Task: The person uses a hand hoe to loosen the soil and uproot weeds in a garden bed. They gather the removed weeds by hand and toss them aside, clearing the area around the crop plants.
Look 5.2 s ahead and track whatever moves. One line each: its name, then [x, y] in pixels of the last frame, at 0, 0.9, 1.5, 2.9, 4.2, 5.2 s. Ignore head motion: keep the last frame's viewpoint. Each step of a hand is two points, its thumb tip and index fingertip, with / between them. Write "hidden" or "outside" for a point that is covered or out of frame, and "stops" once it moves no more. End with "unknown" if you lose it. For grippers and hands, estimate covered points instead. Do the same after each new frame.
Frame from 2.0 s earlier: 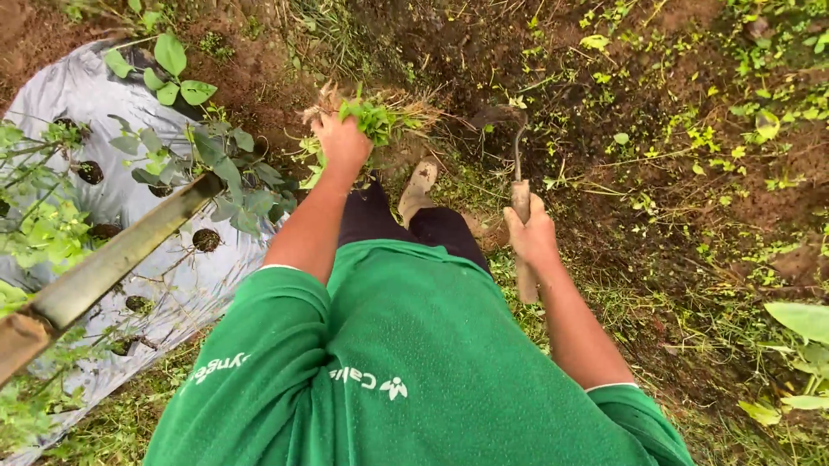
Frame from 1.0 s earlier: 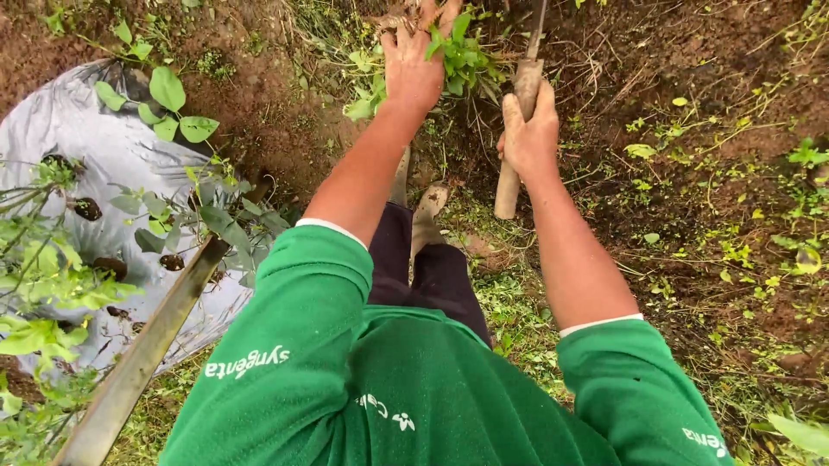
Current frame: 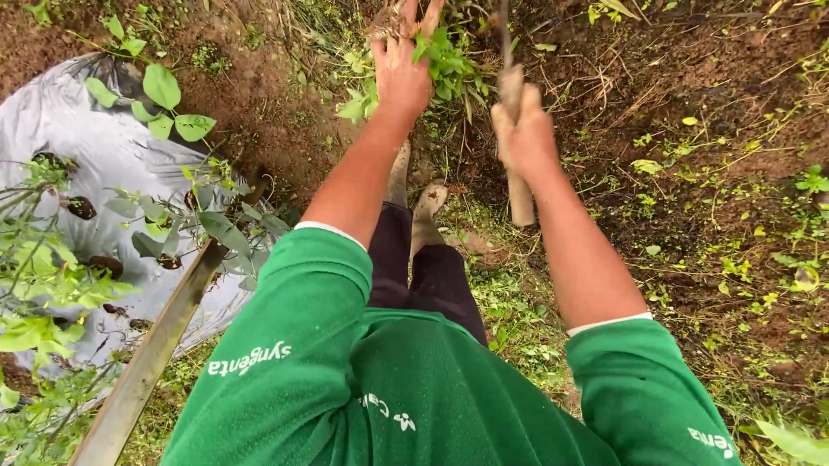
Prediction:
wooden-handled sickle hoe: [510, 84] [544, 215] outside [573, 395] [629, 418] outside
bunch of green weeds: [425, 62] [469, 109] outside [539, 305] [642, 347] outside
left hand: [420, 86]/[431, 62] [476, 122]/[488, 117] outside [534, 317]/[535, 307] [633, 357]/[646, 348] outside
right hand: [507, 112]/[508, 102] [529, 243]/[544, 220] [805, 83]/[821, 72] [567, 418]/[574, 389] [614, 441]/[623, 414] outside

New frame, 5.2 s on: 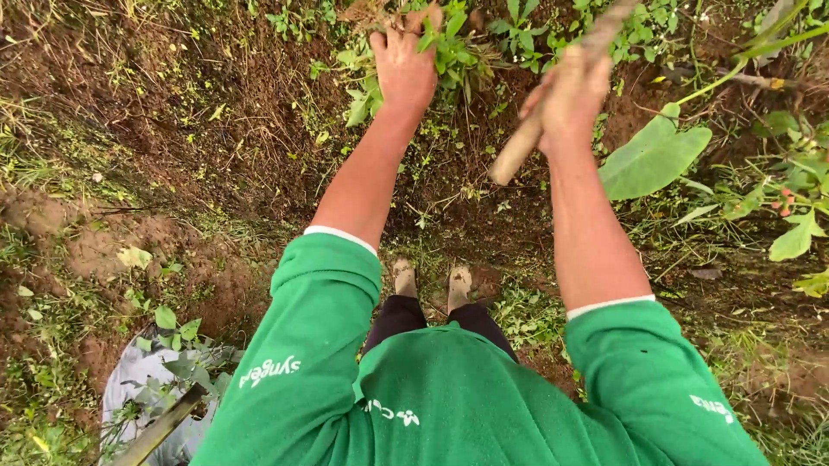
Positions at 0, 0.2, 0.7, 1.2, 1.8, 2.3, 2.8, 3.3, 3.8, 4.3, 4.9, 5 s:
wooden-handled sickle hoe: [589, 49] [476, 138] [475, 103] [474, 68] [472, 178] [471, 206] [481, 193] [465, 143] [509, 178] [517, 154] [560, 164] [599, 163]
bunch of green weeds: [421, 54] [409, 65] [394, 56] [398, 46] [416, 137] [416, 155] [407, 157] [406, 110] [435, 123] [464, 91] [492, 93] [498, 89]
left hand: [421, 67]/[436, 49] [406, 80]/[434, 53] [394, 73]/[414, 1] [414, 62]/[419, 32] [407, 133]/[467, 105] [409, 165]/[412, 158] [410, 168]/[416, 154] [417, 114]/[417, 88] [446, 140]/[450, 137] [466, 99]/[472, 91] [495, 95]/[506, 77] [497, 85]/[506, 78]
right hand: [560, 66]/[555, 66] [470, 163]/[471, 160] [470, 130]/[476, 130] [481, 90]/[480, 85] [465, 199]/[476, 200] [467, 228]/[476, 228] [480, 215]/[482, 209] [471, 151]/[471, 161] [500, 199]/[509, 195] [521, 170]/[520, 168] [551, 190]/[551, 186] [579, 186]/[574, 190]

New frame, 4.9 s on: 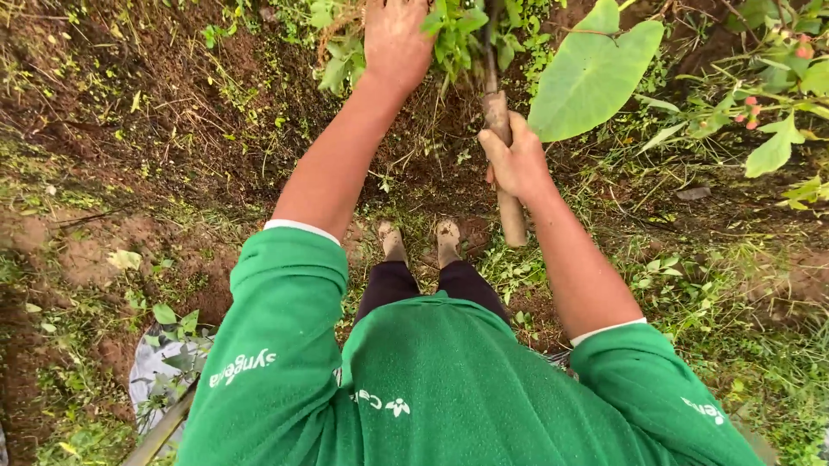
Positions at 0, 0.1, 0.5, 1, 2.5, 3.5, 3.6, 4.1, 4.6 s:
wooden-handled sickle hoe: [495, 106] [536, 99] [491, 85] [504, 95] [455, 168] [404, 165] [413, 135] [408, 174] [430, 217]
bunch of green weeds: [414, 32] [420, 25] [444, 26] [447, 38] [395, 151] [350, 147] [352, 139] [368, 146] [376, 191]
left hand: [417, 34]/[427, 8] [417, 22]/[426, 10] [441, 28]/[443, 23] [449, 45]/[456, 26] [401, 160]/[408, 158] [353, 161]/[359, 151] [357, 156]/[358, 143] [371, 149]/[377, 138] [388, 209]/[389, 176]
right hand: [488, 139]/[491, 133] [519, 129]/[513, 135] [479, 110]/[479, 111] [491, 127]/[497, 125] [460, 187]/[465, 185] [413, 184]/[421, 181] [419, 158]/[425, 151] [410, 193]/[417, 192] [436, 237]/[446, 234]

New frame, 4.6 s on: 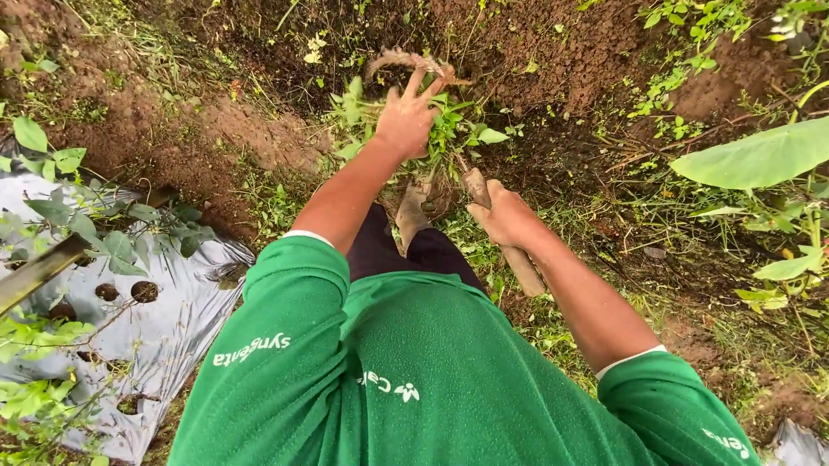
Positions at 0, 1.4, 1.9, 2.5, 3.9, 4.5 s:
wooden-handled sickle hoe: [475, 185] [358, 245] [257, 240] [272, 243] [101, 150] [262, 86]
bunch of green weeds: [417, 123] [238, 173] [140, 167] [159, 127] [211, 122] [253, 155]
left hand: [422, 150]/[439, 113] [244, 195]/[238, 167] [150, 190]/[138, 160] [158, 153]/[160, 122] [221, 128]/[162, 57] [274, 196]/[221, 85]
right hand: [473, 210]/[483, 211] [370, 287]/[380, 232] [277, 284]/[283, 228] [285, 295]/[304, 233] [166, 217]/[91, 118] [239, 193]/[259, 76]

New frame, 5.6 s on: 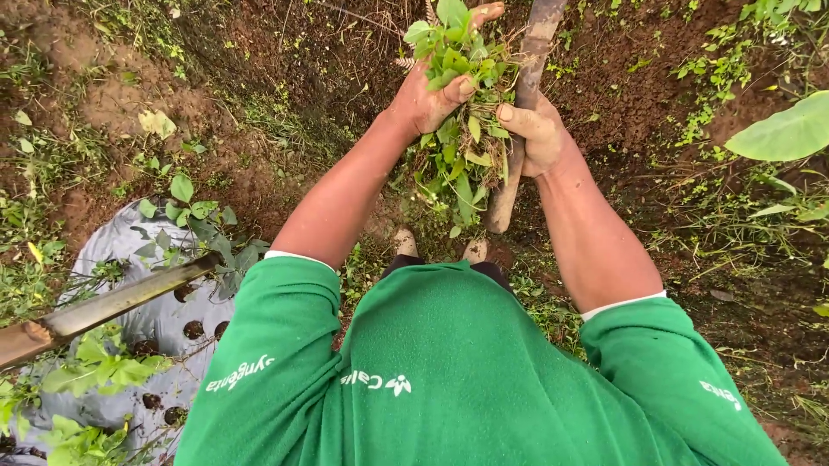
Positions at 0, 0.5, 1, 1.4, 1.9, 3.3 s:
wooden-handled sickle hoe: [538, 41] [579, 65] [562, 76] [571, 92] [539, 111] [534, 165]
bunch of green weeds: [460, 110] [492, 103] [476, 132] [494, 124] [484, 124] [436, 192]
left hand: [469, 83]/[468, 67] [460, 83]/[463, 29] unknown
right hand: [496, 112]/[492, 83] [535, 82]/[535, 64] [523, 114]/[522, 75] [522, 105]/[538, 90] [488, 141]/[500, 135] [531, 184]/[542, 180]

